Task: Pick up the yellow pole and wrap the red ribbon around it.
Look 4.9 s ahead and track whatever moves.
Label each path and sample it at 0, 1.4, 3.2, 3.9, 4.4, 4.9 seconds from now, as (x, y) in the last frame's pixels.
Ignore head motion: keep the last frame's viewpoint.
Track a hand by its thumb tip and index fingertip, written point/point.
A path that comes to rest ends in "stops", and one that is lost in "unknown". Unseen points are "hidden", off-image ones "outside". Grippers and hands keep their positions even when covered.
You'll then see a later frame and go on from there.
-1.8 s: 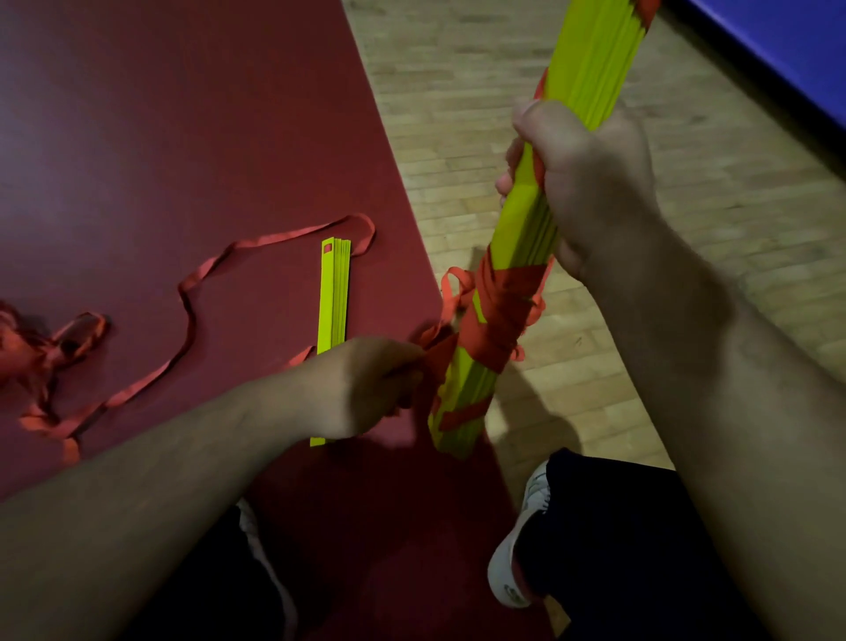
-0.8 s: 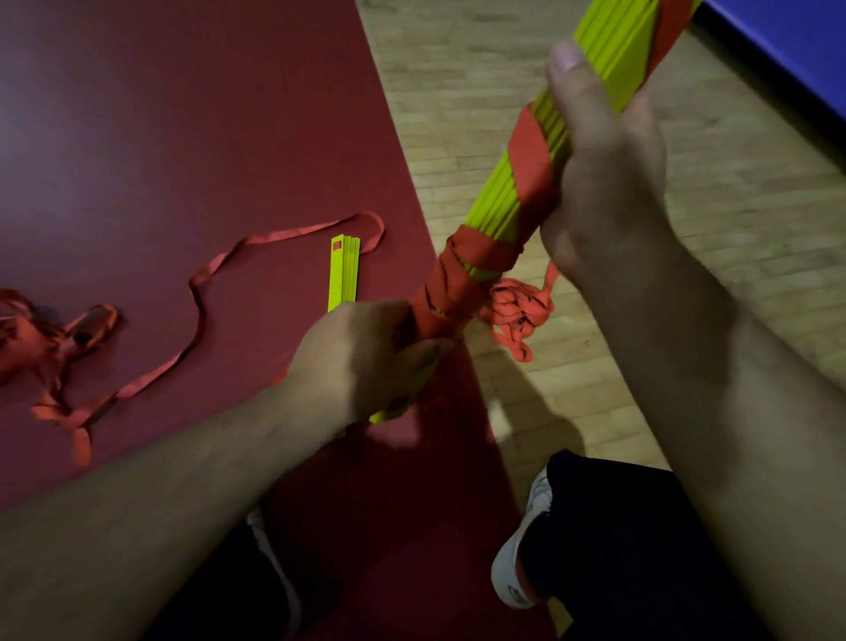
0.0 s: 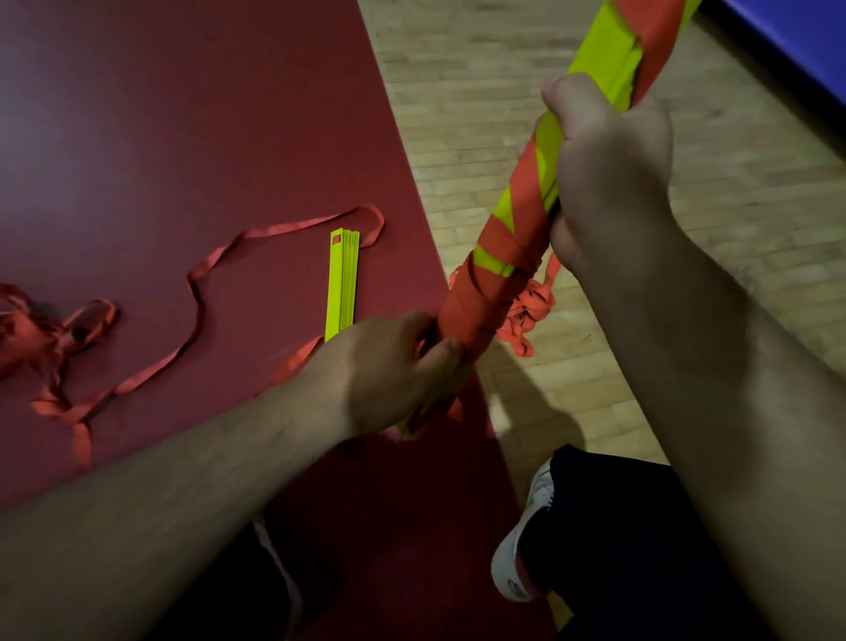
long yellow pole of stacked slats: (545, 178) (553, 173) hidden hidden hidden (546, 198)
red ribbon: (478, 297) (485, 299) hidden hidden hidden (415, 199)
left hand: (460, 344)/(431, 348) (371, 361)/(407, 352) unknown
right hand: (545, 87)/(567, 110) (548, 64)/(574, 72) unknown

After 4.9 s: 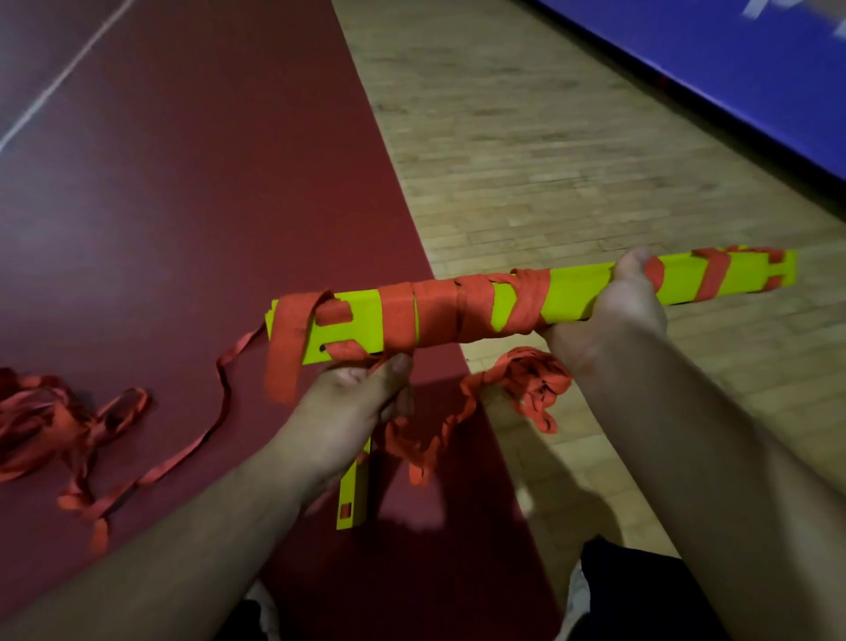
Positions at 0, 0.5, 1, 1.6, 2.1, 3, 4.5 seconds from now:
long yellow pole of stacked slats: (555, 296) (516, 315) (490, 310) (505, 311) (462, 296) (477, 349) (444, 398)
red ribbon: (436, 313) (418, 332) (404, 308) (414, 313) (387, 282) (376, 317) (355, 342)
left hand: (419, 355)/(404, 418) (407, 357)/(397, 292) (375, 318)/(379, 304) (413, 337)/(413, 291) (365, 272)/(361, 278) (335, 308)/(329, 341) (303, 317)/(346, 313)
right hand: (622, 232)/(594, 271) (568, 264)/(561, 291) (558, 271)/(542, 293) (570, 263)/(553, 292) (518, 288)/(492, 303) (451, 365)/(475, 327) (433, 401)/(439, 422)

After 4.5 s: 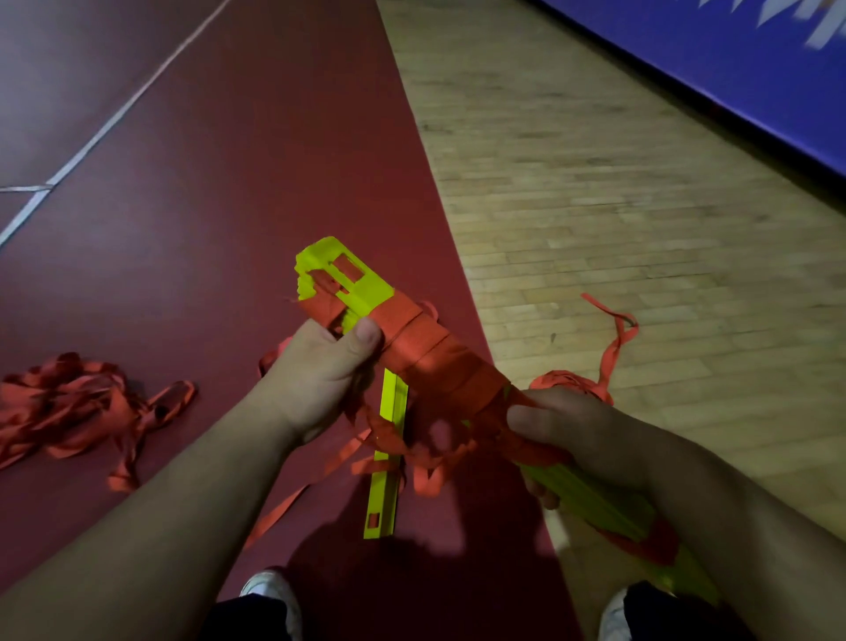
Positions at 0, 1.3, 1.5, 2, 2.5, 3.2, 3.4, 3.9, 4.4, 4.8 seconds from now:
long yellow pole of stacked slats: (509, 416) (531, 392) (531, 392) (530, 386) (533, 385) (534, 379) (535, 378) (535, 382) (521, 407) (516, 410)
red ribbon: (426, 354) (444, 326) (445, 330) (446, 330) (450, 329) (455, 312) (453, 302) (455, 306) (434, 330) (426, 342)
left hand: (382, 327)/(416, 325) (396, 321)/(395, 341) (411, 343)/(384, 354) (430, 354)/(391, 367) (418, 366)/(412, 372) (388, 323)/(378, 343) (368, 312)/(382, 326) (387, 328)/(393, 306) (390, 317)/(383, 342) (391, 321)/(374, 346)
right hand: (499, 417)/(495, 439) (528, 429)/(504, 391) (527, 427)/(503, 391) (530, 424)/(507, 385) (534, 422)/(513, 385) (536, 417)/(514, 382) (530, 417)/(513, 373) (516, 419)/(510, 370) (511, 449)/(492, 402) (507, 434)/(491, 409)

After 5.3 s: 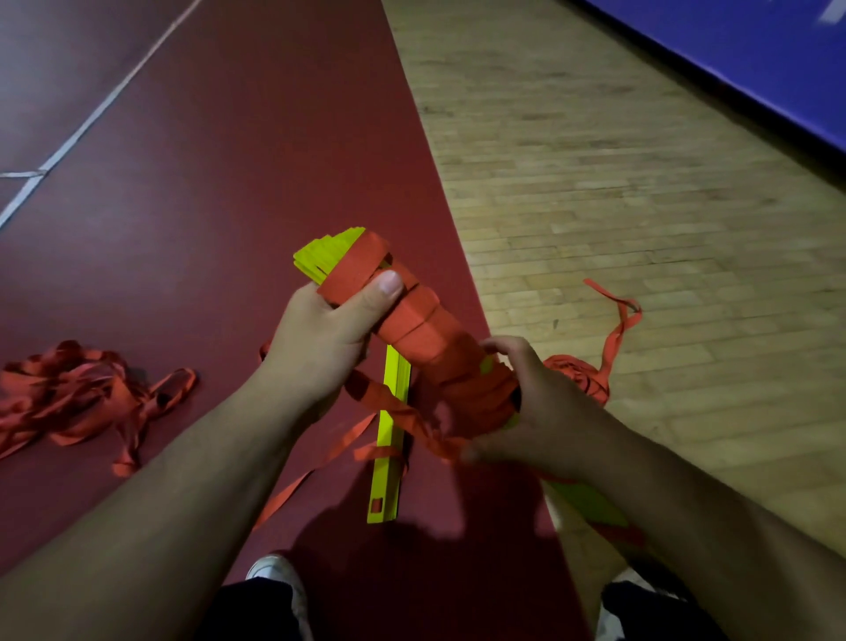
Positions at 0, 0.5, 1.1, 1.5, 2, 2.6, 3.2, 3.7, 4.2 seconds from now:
long yellow pole of stacked slats: (489, 394) (516, 386) (519, 412) (499, 433) (469, 387) (497, 378) (482, 401) (456, 384) (482, 381)
red ribbon: (416, 320) (444, 320) (449, 318) (446, 332) (431, 311) (428, 295) (433, 292) (410, 275) (416, 285)
left hand: (402, 268)/(369, 312) (406, 308)/(388, 306) (388, 283)/(397, 333) (394, 295)/(424, 322) (402, 264)/(401, 321) (403, 260)/(398, 292) (420, 309)/(425, 333) (413, 308)/(430, 310) (454, 314)/(428, 294)
right hand: (456, 462)/(470, 349) (514, 433)/(492, 365) (539, 463)/(479, 429) (528, 466)/(447, 446) (425, 423)/(452, 364) (473, 402)/(484, 340) (496, 441)/(441, 422) (451, 429)/(425, 369) (469, 419)/(461, 369)

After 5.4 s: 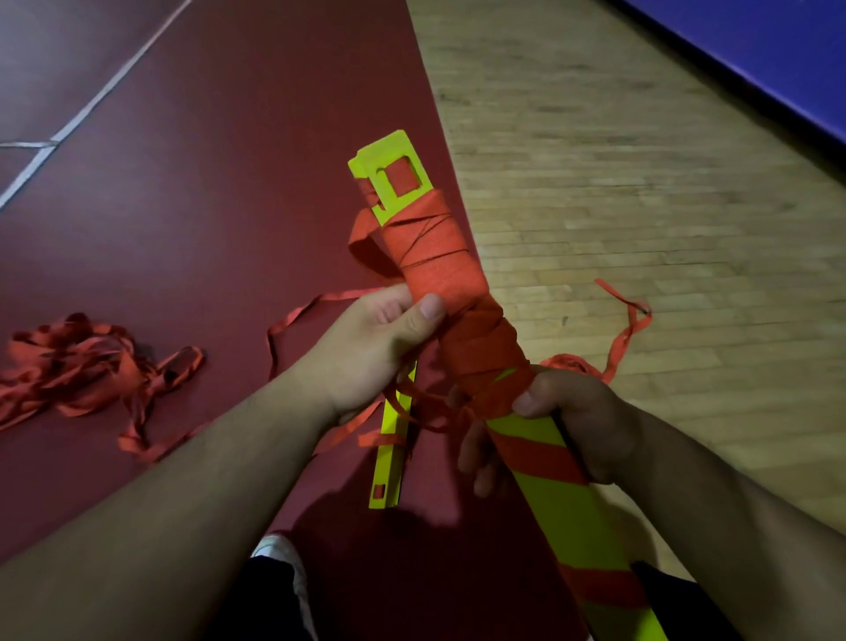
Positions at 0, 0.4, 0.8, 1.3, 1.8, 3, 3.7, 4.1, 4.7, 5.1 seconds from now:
long yellow pole of stacked slats: (509, 397) (491, 372) (503, 366) (504, 367) (506, 379) (503, 336) (524, 338) (505, 362) (488, 363) (502, 357)
red ribbon: (447, 278) (452, 273) (447, 279) (436, 277) (444, 279) (418, 238) (446, 238) (426, 261) (425, 251) (424, 259)
left hand: (450, 290)/(458, 328) (461, 264)/(439, 310) (471, 317)/(443, 320) (437, 305)/(408, 339) (447, 309)/(425, 322) (451, 264)/(440, 296) (426, 274)/(430, 311) (443, 285)/(434, 309) (452, 270)/(453, 289) (442, 279)/(427, 294)
right hand: (518, 419)/(448, 429) (435, 431)/(480, 328) (470, 392)/(499, 337) (472, 399)/(491, 346) (480, 414)/(479, 383) (476, 369)/(504, 315) (489, 351)/(516, 328) (469, 394)/(477, 377) (462, 434)/(459, 375) (472, 385)/(491, 340)

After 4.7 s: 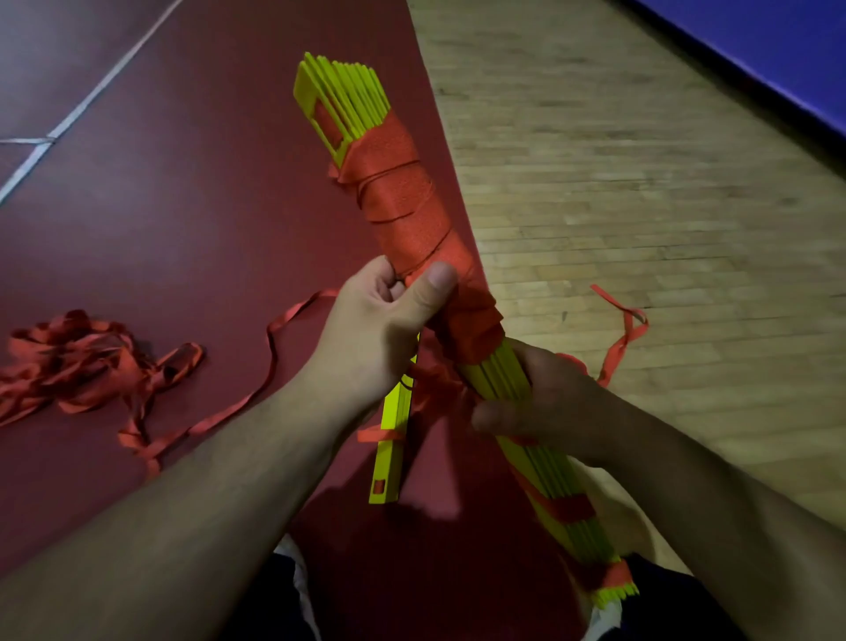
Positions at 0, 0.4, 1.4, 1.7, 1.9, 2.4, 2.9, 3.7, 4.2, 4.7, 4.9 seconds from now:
long yellow pole of stacked slats: (486, 357) (501, 351) (501, 381) (475, 361) (469, 361) (485, 357) (461, 365) (472, 339) (484, 341) (543, 301) (567, 306)
red ribbon: (423, 244) (422, 252) (415, 263) (405, 257) (398, 253) (404, 261) (382, 253) (394, 231) (417, 243) (507, 201) (522, 195)
left hand: (450, 263)/(451, 282) (440, 272)/(425, 288) (438, 306)/(443, 337) (425, 269)/(446, 326) (429, 252)/(419, 316) (440, 288)/(404, 324) (416, 265)/(382, 345) (417, 253)/(405, 299) (413, 302)/(400, 316) (445, 294)/(439, 304) (466, 331)/(452, 323)
right hand: (460, 428)/(458, 369) (470, 380)/(490, 334) (486, 361)/(455, 402) (451, 404)/(451, 359) (444, 398)/(460, 348) (467, 373)/(484, 335) (452, 393)/(450, 363) (444, 397)/(470, 334) (466, 393)/(480, 345) (510, 379)/(513, 324) (528, 381)/(549, 338)

